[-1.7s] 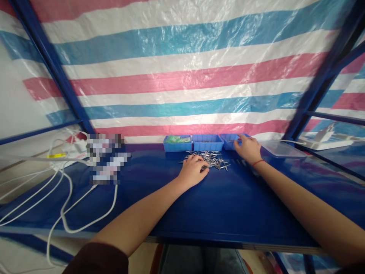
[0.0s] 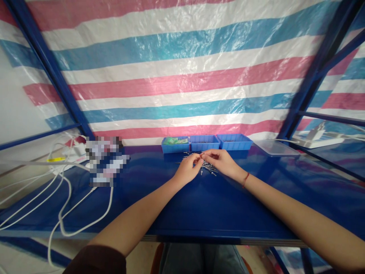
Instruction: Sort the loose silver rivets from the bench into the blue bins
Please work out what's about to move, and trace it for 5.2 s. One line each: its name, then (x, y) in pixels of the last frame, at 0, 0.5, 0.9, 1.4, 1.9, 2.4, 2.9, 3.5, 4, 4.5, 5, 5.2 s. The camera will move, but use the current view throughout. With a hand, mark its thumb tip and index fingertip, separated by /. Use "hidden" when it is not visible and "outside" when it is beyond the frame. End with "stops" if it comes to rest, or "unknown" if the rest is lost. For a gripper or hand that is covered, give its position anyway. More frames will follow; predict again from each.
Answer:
silver rivet: (201, 155) (201, 155) (201, 153) (229, 141) hidden hidden hidden hidden hidden hidden hidden hidden
silver rivet: hidden hidden hidden hidden hidden (203, 156) (202, 154) (203, 155) (237, 143) hidden hidden hidden
silver rivet: hidden hidden hidden hidden hidden hidden hidden hidden hidden (203, 170) (200, 156) (200, 155)
left hand: (202, 160)/(204, 160) (200, 157)/(201, 157) (201, 156)/(200, 153) (206, 169)/(208, 167) (203, 165)/(204, 166) (201, 159)/(202, 158) (201, 156)/(202, 158) (202, 157)/(201, 155) (204, 171)/(196, 170) (199, 172)/(196, 174) (200, 157)/(200, 160) (199, 154)/(200, 156)
right hand: (203, 157)/(201, 158) (205, 155)/(202, 154) (206, 154)/(204, 158) (231, 138)/(230, 141) (205, 164)/(205, 168) (204, 158)/(203, 160) (204, 155)/(203, 155) (206, 154)/(205, 156) (238, 138)/(235, 142) (234, 147)/(232, 140) (202, 162)/(200, 159) (200, 164)/(201, 162)

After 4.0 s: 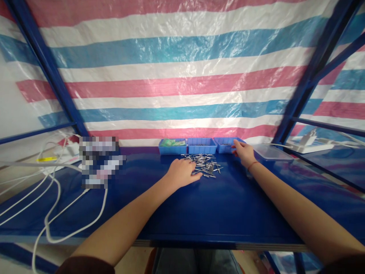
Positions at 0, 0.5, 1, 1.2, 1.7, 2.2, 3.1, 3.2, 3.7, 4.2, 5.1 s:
silver rivet: hidden (199, 173) (197, 159) (197, 158) (199, 157) (198, 155) (227, 145) hidden hidden hidden hidden
left hand: (201, 174)/(193, 173) (196, 175)/(193, 176) (197, 160)/(197, 163) (196, 157)/(197, 159) (198, 159)/(200, 160) (199, 159)/(198, 159) (206, 178)/(207, 180) (205, 176)/(206, 179) (198, 160)/(200, 162) (198, 159)/(199, 159) (196, 157)/(196, 156)
right hand: (234, 141)/(231, 145) (230, 150)/(229, 143) (198, 165)/(196, 162) (197, 167)/(197, 165) (201, 156)/(201, 158) (202, 157)/(200, 155) (229, 146)/(228, 145) (224, 148)/(222, 147) (200, 162)/(199, 162) (201, 158)/(200, 157) (201, 158)/(201, 158)

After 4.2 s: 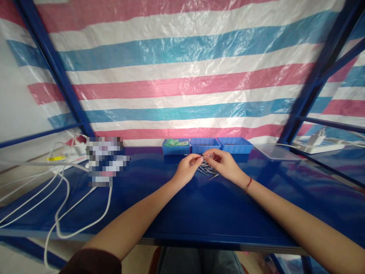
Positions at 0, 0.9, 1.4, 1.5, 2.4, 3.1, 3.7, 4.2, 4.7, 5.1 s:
silver rivet: (202, 156) (202, 156) (238, 140) (232, 144) hidden hidden hidden hidden hidden hidden
silver rivet: hidden hidden hidden hidden (202, 156) (200, 158) (232, 144) hidden hidden hidden
left hand: (202, 159)/(202, 159) (200, 157)/(200, 156) (206, 174)/(207, 172) (205, 173)/(206, 174) (202, 157)/(199, 158) (203, 160)/(200, 157) (210, 178)/(209, 170) (214, 179)/(211, 177) (204, 166)/(203, 168) (206, 162)/(204, 159)
right hand: (204, 158)/(203, 157) (205, 158)/(204, 158) (235, 140)/(237, 140) (237, 142)/(239, 141) (203, 159)/(202, 160) (206, 158)/(205, 158) (235, 141)/(234, 143) (221, 147)/(218, 149) (206, 166)/(206, 170) (206, 163)/(202, 165)

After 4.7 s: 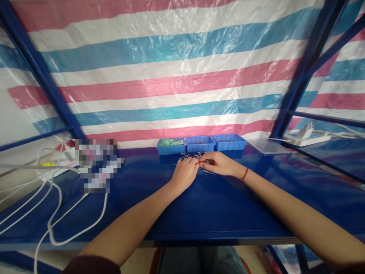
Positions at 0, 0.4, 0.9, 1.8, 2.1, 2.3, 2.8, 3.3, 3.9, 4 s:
silver rivet: hidden (199, 157) (198, 157) (226, 141) hidden hidden hidden hidden hidden hidden
silver rivet: hidden hidden (210, 177) (214, 181) (214, 179) (213, 178) (197, 157) (197, 156) (194, 157) (194, 158)
left hand: (199, 164)/(198, 166) (200, 161)/(198, 158) (196, 158)/(196, 157) (216, 186)/(218, 180) (215, 187)/(220, 185) (212, 181)/(218, 184) (196, 160)/(198, 154) (197, 159)/(199, 155) (196, 159)/(194, 158) (197, 159)/(195, 158)
right hand: (201, 164)/(201, 168) (200, 162)/(196, 164) (201, 159)/(201, 163) (229, 140)/(230, 138) (219, 144)/(218, 141) (213, 151)/(209, 150) (199, 159)/(198, 159) (197, 157)/(198, 160) (198, 159)/(198, 161) (198, 160)/(197, 163)

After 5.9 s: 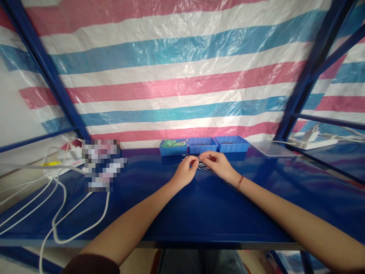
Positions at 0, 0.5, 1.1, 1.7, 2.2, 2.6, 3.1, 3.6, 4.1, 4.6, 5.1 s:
silver rivet: (198, 158) (196, 159) (229, 139) hidden hidden hidden hidden hidden hidden hidden hidden
silver rivet: hidden hidden hidden hidden hidden (198, 156) (199, 157) (199, 155) (198, 156) (227, 144) (225, 144)
left hand: (198, 162)/(199, 162) (196, 161)/(195, 160) (190, 160)/(191, 156) (185, 160)/(184, 159) (186, 159)/(186, 162) (195, 157)/(197, 159) (198, 158)/(199, 162) (201, 159)/(201, 159) (199, 158)/(197, 158) (200, 166)/(198, 157) (200, 169)/(201, 172)
right hand: (200, 158)/(199, 159) (201, 160)/(200, 160) (228, 140)/(227, 142) (221, 148)/(221, 148) (203, 162)/(200, 163) (199, 158)/(198, 158) (200, 156)/(200, 156) (200, 156)/(200, 157) (203, 156)/(203, 156) (227, 142)/(227, 145) (226, 144)/(224, 144)

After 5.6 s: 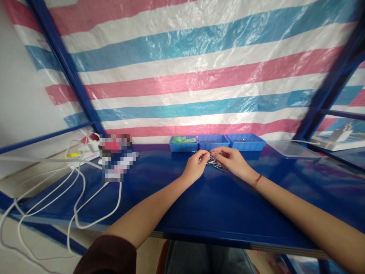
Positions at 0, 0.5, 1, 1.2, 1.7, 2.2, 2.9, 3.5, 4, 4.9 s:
silver rivet: (210, 153) (210, 154) (209, 153) (208, 153) (235, 140) (242, 141) hidden hidden hidden hidden
left hand: (208, 155)/(211, 156) (212, 157)/(214, 157) (211, 155)/(209, 154) (211, 154)/(209, 154) (209, 164)/(208, 159) (207, 165)/(206, 166) (210, 156)/(211, 157) (212, 156)/(212, 156) (209, 157)/(207, 152) (205, 163)/(205, 162)
right hand: (212, 154)/(211, 154) (212, 154)/(210, 154) (214, 153)/(212, 153) (214, 155)/(211, 156) (236, 140)/(235, 144) (246, 139)/(245, 139) (212, 154)/(211, 154) (212, 155)/(211, 155) (219, 151)/(218, 153) (229, 146)/(227, 145)

